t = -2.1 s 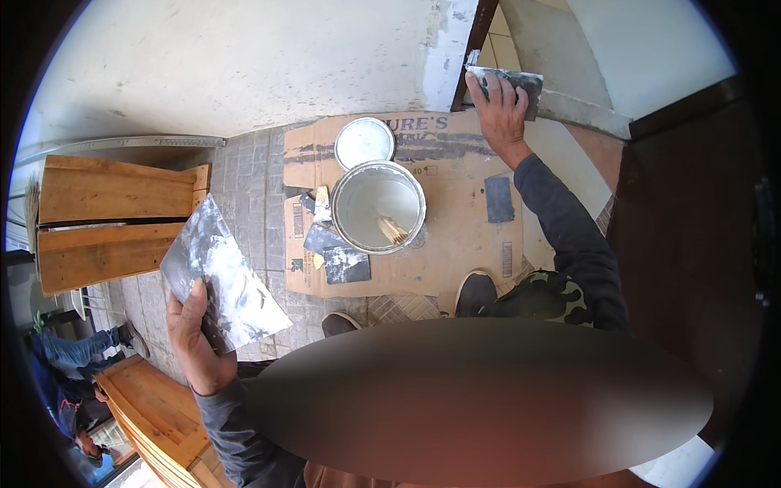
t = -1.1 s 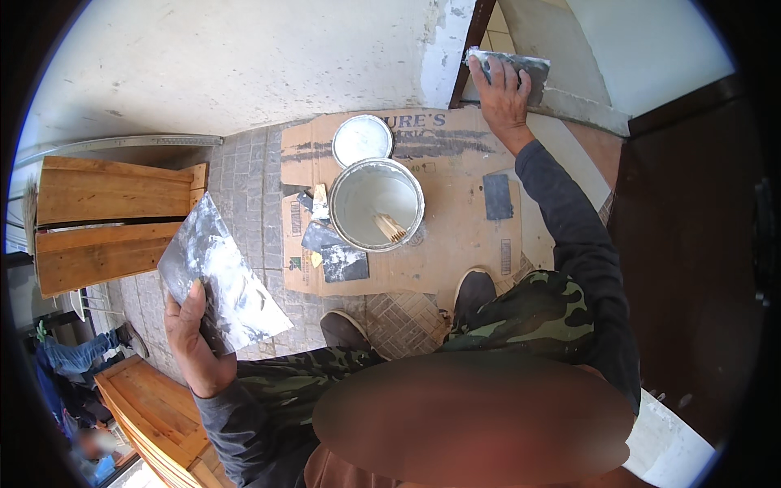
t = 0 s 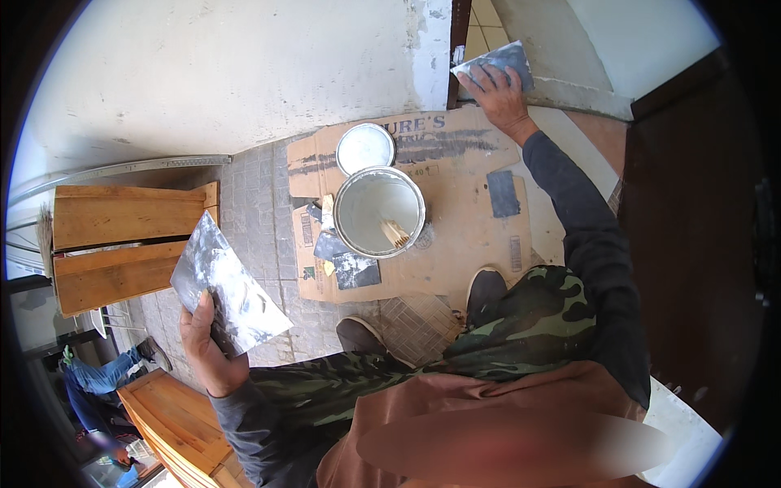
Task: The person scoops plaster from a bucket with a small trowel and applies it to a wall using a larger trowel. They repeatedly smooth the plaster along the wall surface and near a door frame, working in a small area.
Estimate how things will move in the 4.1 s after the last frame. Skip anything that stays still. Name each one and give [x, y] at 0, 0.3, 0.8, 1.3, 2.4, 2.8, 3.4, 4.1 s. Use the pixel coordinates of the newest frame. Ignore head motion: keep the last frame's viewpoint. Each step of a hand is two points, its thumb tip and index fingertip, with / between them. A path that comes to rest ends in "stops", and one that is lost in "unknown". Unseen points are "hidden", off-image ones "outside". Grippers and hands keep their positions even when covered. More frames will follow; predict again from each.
large plaster-covered metal scraper: [227, 288] [215, 279] [250, 260] [335, 207] [174, 287] [183, 268] [222, 263] [294, 212]
small metal putty scraper: [494, 72] [487, 76] [518, 100] [491, 181] [488, 222] [461, 207] [457, 160] [486, 186]
left hand: [201, 299]/[201, 273] [192, 292]/[194, 269] [226, 271]/[229, 245] [308, 203]/[319, 186] [158, 295]/[169, 274] [166, 274]/[174, 254] [205, 270]/[215, 256] [272, 216]/[280, 201]
right hand: [482, 87]/[463, 70] [490, 90]/[485, 67] [513, 103]/[511, 82] [476, 210]/[463, 190] [502, 211]/[493, 195] [473, 186]/[463, 176] [441, 138]/[454, 116] [484, 197]/[480, 176]

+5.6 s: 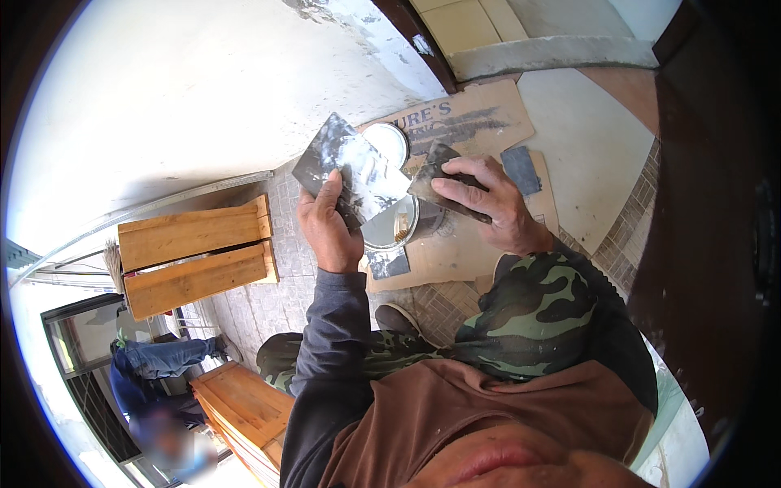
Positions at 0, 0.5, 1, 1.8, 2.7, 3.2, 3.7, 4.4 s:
large plaster-covered metal scraper: [350, 172] [325, 158] [206, 321] [216, 328] [218, 328] [219, 335] stops
small metal putty scraper: [449, 181] [460, 161] [440, 124] [430, 124] [442, 118] [463, 106] [455, 92] [465, 100]
left hand: [329, 174]/[328, 159] [308, 167]/[304, 153] [199, 327]/[201, 318] [212, 334]/[214, 329] [212, 335]/[215, 328] [213, 341]/[216, 333] stops
right hand: [462, 198]/[438, 181] [463, 186]/[446, 172] [450, 118]/[449, 117] [441, 119]/[442, 114] [461, 112]/[457, 109] [468, 98]/[458, 94] [470, 95]/[457, 90] [477, 100]/[462, 96]

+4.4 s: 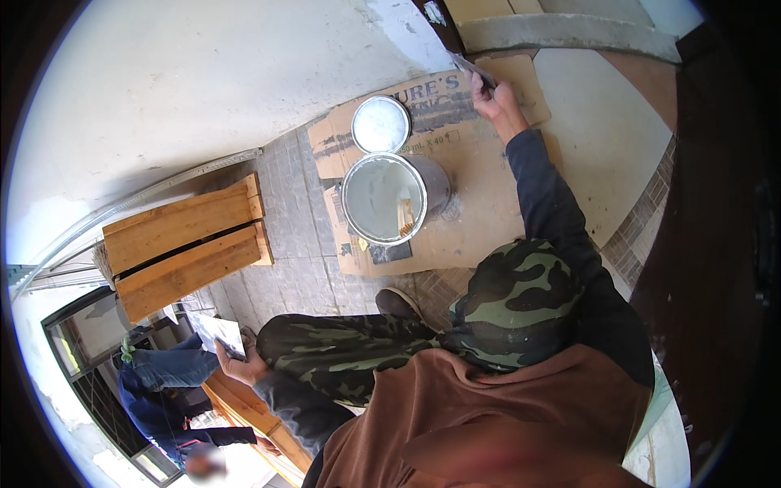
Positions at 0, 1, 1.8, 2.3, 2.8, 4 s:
large plaster-covered metal scraper: [220, 335] [213, 328] [202, 324] [201, 323] [203, 318] [209, 318]
small metal putty scraper: [473, 72] [469, 96] [475, 127] [458, 117] [474, 64] [458, 25]
left hand: [214, 343]/[214, 334] [209, 336]/[211, 327] [202, 328]/[205, 324] [196, 328]/[200, 323] [199, 326]/[202, 320] [204, 324]/[207, 319]
right hand: [486, 73]/[470, 68] [475, 76]/[471, 73] [482, 117]/[471, 104] [464, 101]/[455, 71] [486, 71]/[468, 41] [468, 37]/[453, 17]

